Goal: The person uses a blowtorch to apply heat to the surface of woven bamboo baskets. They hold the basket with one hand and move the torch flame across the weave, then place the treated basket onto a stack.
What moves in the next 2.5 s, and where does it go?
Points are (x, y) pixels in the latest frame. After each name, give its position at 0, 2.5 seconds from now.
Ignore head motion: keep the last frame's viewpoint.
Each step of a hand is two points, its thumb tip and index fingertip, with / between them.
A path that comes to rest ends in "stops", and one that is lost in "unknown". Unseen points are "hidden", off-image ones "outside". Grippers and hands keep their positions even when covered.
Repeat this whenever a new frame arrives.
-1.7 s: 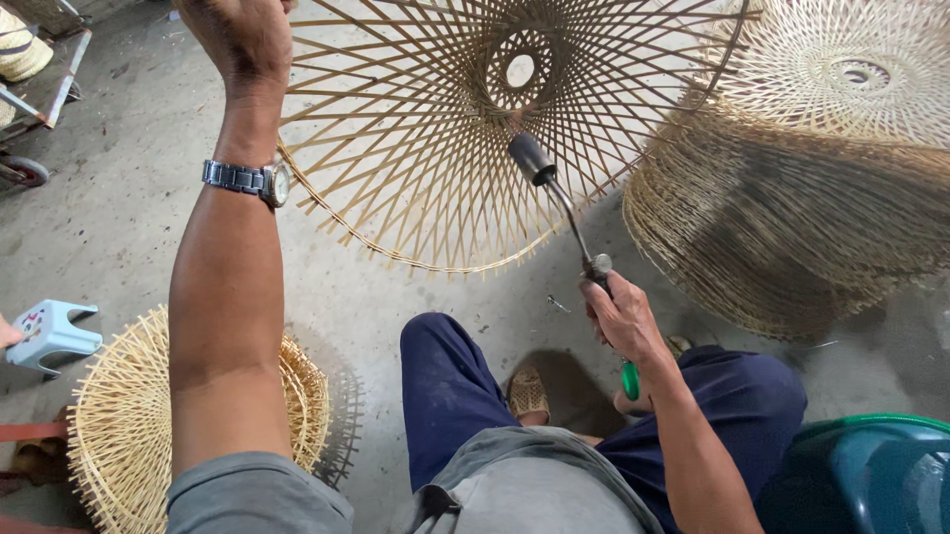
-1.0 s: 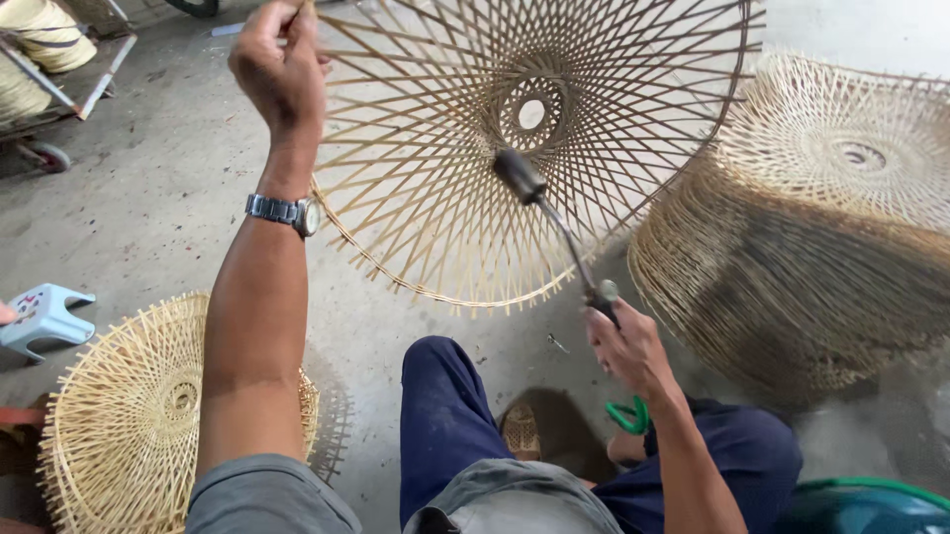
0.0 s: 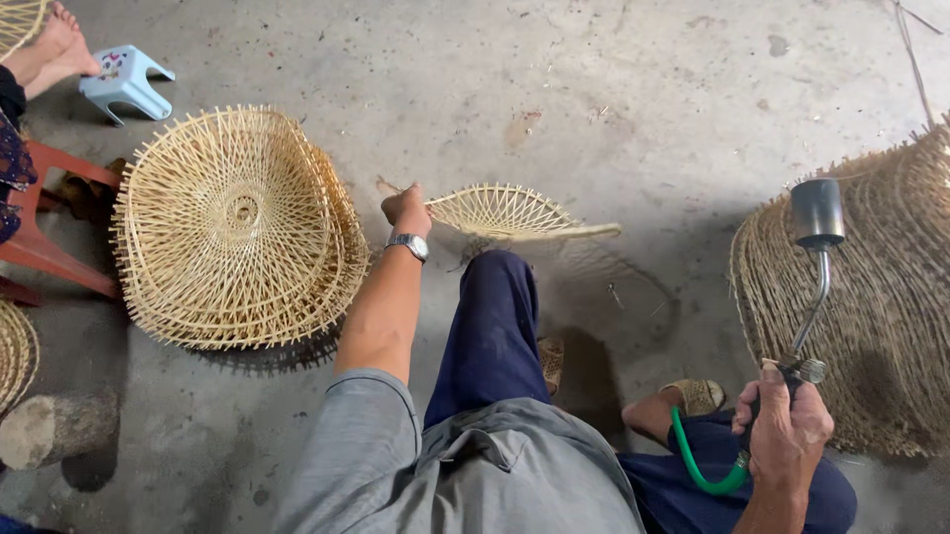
round woven bamboo basket: (512, 218) (257, 217)
left hand: (417, 182)/(412, 196) (363, 330)/(344, 347)

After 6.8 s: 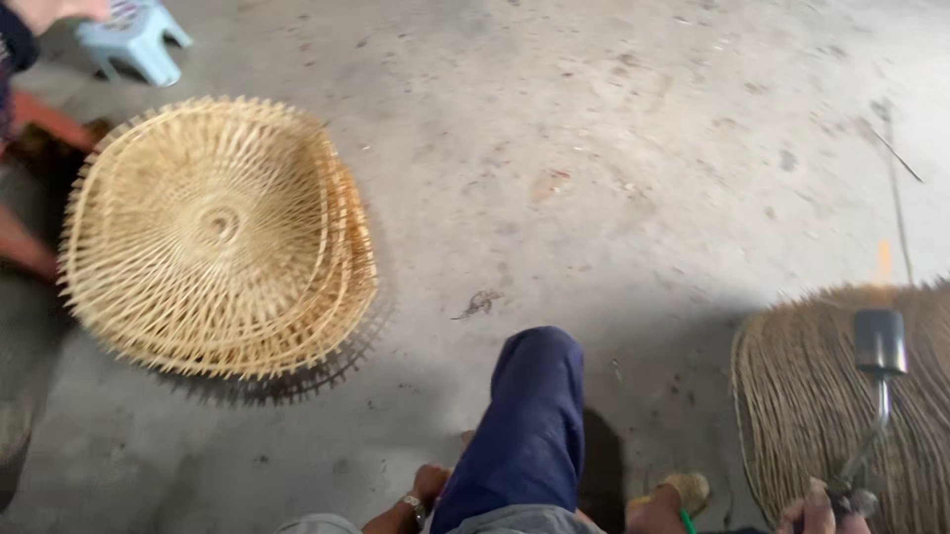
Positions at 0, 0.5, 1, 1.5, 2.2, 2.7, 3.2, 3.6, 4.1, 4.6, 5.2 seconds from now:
blowtorch with green hose: (876, 427) outside outside outside outside outside outside outside outside outside outside
left hand: (464, 457)/(460, 467) (452, 310)/(447, 304) (931, 449)/(945, 437) outside outside outside outside/(900, 311) outside/(949, 317) outside outside outside
right hand: (812, 477)/(804, 487) outside outside outside outside outside outside outside outside outside outside

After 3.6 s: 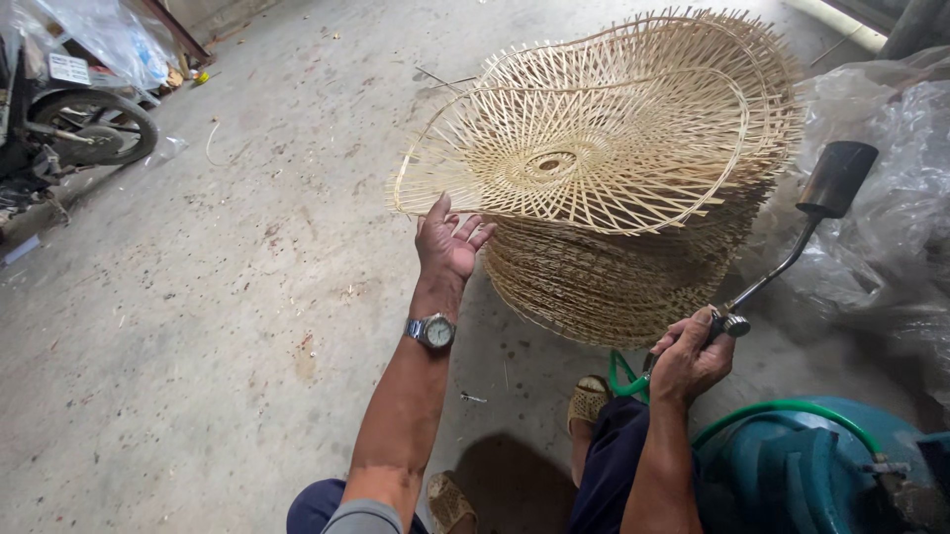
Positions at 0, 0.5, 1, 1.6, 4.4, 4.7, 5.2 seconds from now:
blowtorch with green hose: (782, 264) (776, 262) (779, 266) (774, 262) (354, 398) (375, 403) (418, 392)
round woven bamboo basket: (549, 165) (544, 158) (524, 104) outside (245, 204) (246, 195) (224, 197)
left hand: (446, 197)/(441, 203) (462, 135)/(422, 169) (449, 56)/(434, 37) outside outside outside outside
right hand: (708, 311)/(696, 314) (703, 311)/(693, 312) (702, 313)/(693, 317) (703, 321)/(694, 328) (397, 441)/(414, 442) (423, 445)/(434, 451) (452, 441)/(456, 452)

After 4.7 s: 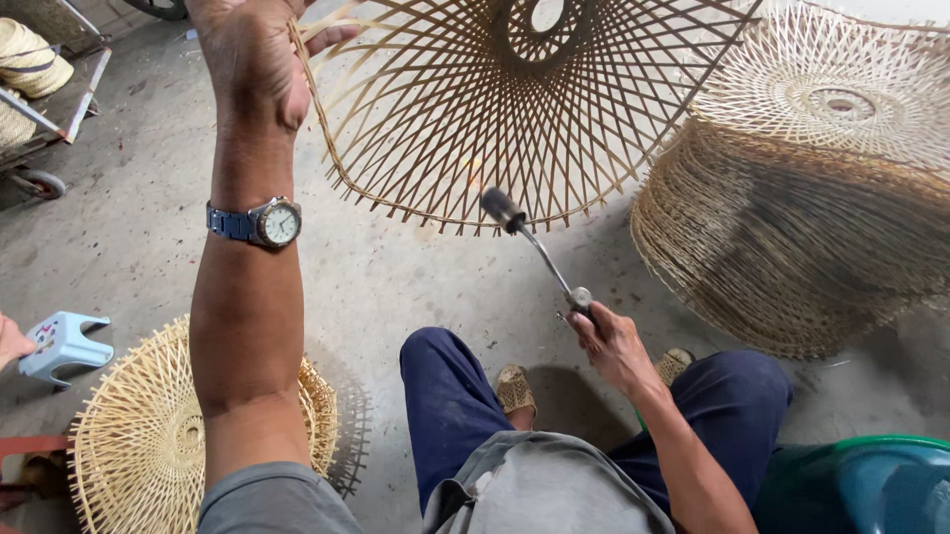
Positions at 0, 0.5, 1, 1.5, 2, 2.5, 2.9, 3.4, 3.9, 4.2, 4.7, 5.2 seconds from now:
blowtorch with green hose: (548, 261) (588, 269) (672, 250) (648, 238) (613, 234) (657, 224) (633, 211) (606, 213) (594, 205) (595, 209) (636, 176) (606, 181)
round woven bamboo basket: (546, 13) outside outside (539, 43) (512, 76) (490, 96) (487, 109) (501, 94) (500, 79) (495, 77) (496, 81) (490, 84)
left hand: outside outside (254, 21)/outside (280, 76)/(265, 42) (279, 128)/(263, 95) (264, 152)/(250, 121) (261, 141)/(250, 106) (277, 65)/(279, 29) (260, 7)/outside outside outside (234, 1)/outside
right hand: (580, 312)/(582, 324) (605, 321)/(599, 334) (659, 296)/(645, 307) (642, 283)/(630, 300) (609, 282)/(605, 306) (644, 260)/(638, 278) (636, 255)/(627, 267) (602, 260)/(600, 285) (593, 261)/(590, 280) (590, 264)/(588, 281) (622, 228)/(615, 243) (619, 230)/(617, 248)

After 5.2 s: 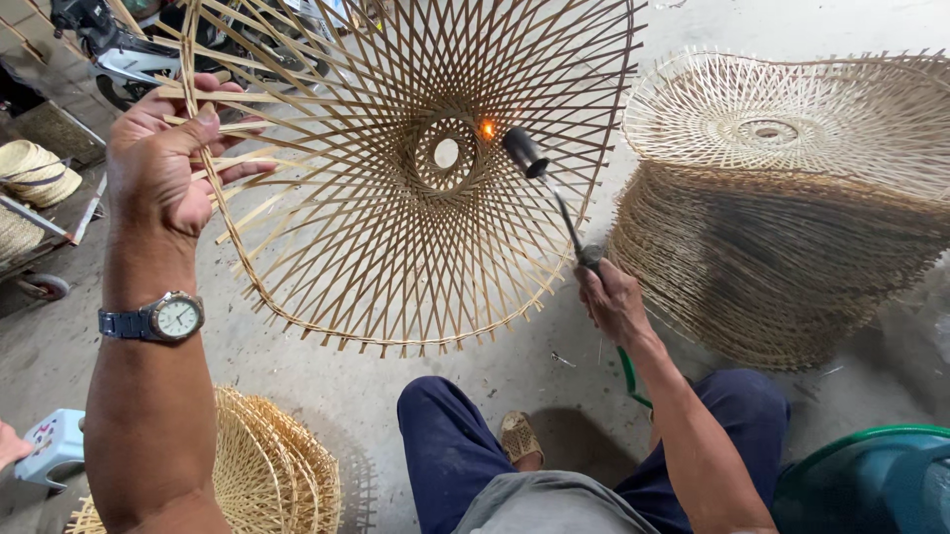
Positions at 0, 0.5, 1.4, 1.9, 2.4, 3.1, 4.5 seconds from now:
blowtorch with green hose: (568, 223) (627, 217) (655, 171) (628, 164) (619, 169) (631, 165) (616, 136)
round woven bamboo basket: (445, 153) (443, 157) (441, 165) (442, 167) (441, 176) (440, 180) (457, 196)
left hand: (214, 112)/(215, 81) (208, 119)/(211, 93) (209, 128)/(214, 99) (216, 130)/(221, 102) (221, 137)/(226, 108) (231, 142)/(234, 116) (277, 152)/(283, 132)
right hand: (588, 265)/(589, 282) (629, 262)/(626, 281) (650, 216)/(647, 238) (634, 215)/(635, 239) (630, 219)/(628, 243) (633, 217)/(634, 241) (609, 203)/(603, 225)

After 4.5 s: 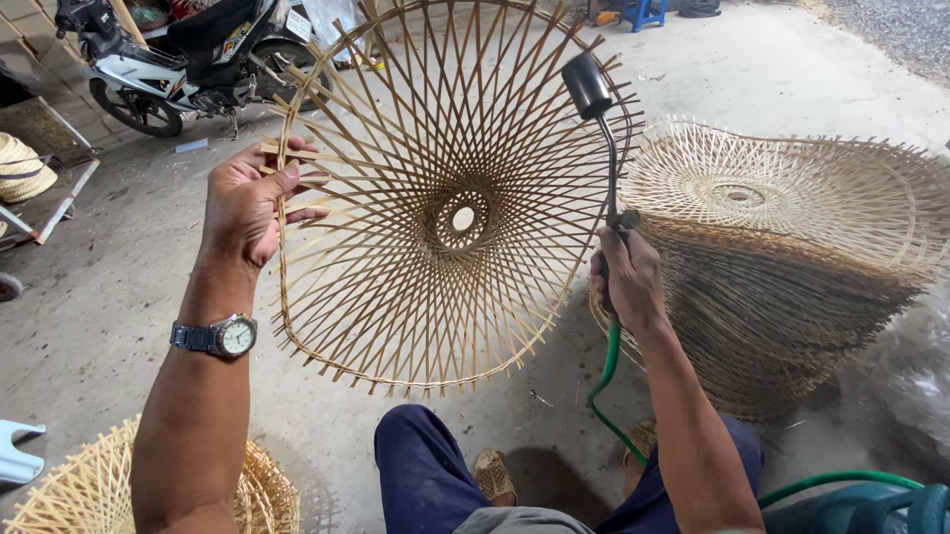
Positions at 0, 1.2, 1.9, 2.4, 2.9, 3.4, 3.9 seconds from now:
blowtorch with green hose: (613, 175) (597, 148) (533, 176) (528, 204) (532, 265) (488, 244) (477, 267)
round woven bamboo basket: (463, 218) (475, 216) (486, 217) (488, 221) (467, 218) (466, 218) (469, 189)
left hand: (295, 163)/(303, 144) (321, 165)/(330, 146) (348, 165)/(353, 143) (345, 166)/(346, 144) (339, 156)/(340, 134) (348, 146)/(345, 121) (325, 105)/(321, 89)
right hand: (604, 236)/(597, 256) (589, 208)/(588, 229) (554, 233)/(553, 252) (538, 268)/(536, 288) (543, 314)/(536, 328) (514, 304)/(513, 320) (500, 322)/(496, 338)

